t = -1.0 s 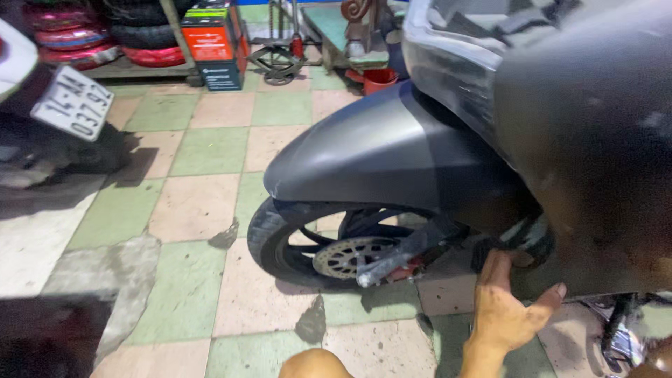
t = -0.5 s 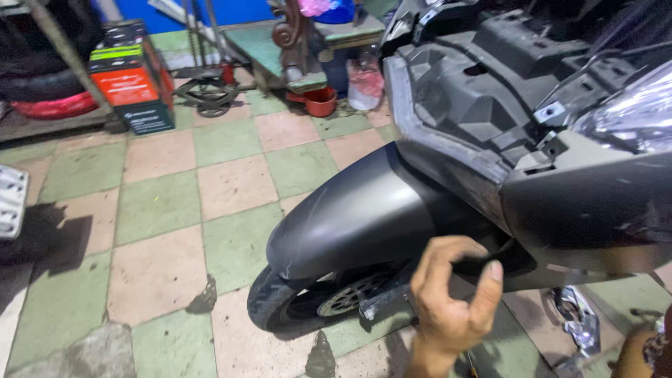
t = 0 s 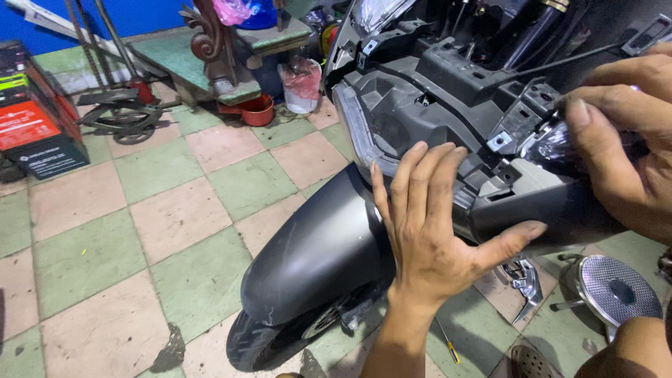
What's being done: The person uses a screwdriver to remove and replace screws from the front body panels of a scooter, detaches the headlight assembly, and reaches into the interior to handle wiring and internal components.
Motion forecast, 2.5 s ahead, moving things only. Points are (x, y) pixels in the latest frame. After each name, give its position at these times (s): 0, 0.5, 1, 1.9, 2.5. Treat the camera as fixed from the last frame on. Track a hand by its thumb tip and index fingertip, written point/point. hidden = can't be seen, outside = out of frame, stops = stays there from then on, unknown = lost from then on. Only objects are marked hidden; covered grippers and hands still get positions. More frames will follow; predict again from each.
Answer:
dark grey scooter side panel with clear headlight: (562, 178) (555, 191) (595, 174) outside outside
left hand: (532, 228)/(453, 159) (558, 238)/(459, 163) (527, 240)/(451, 169) (546, 78)/(518, 69) outside/(651, 29)
right hand: (578, 105)/(580, 94) (561, 115)/(565, 123) (553, 171)/(583, 148) outside outside

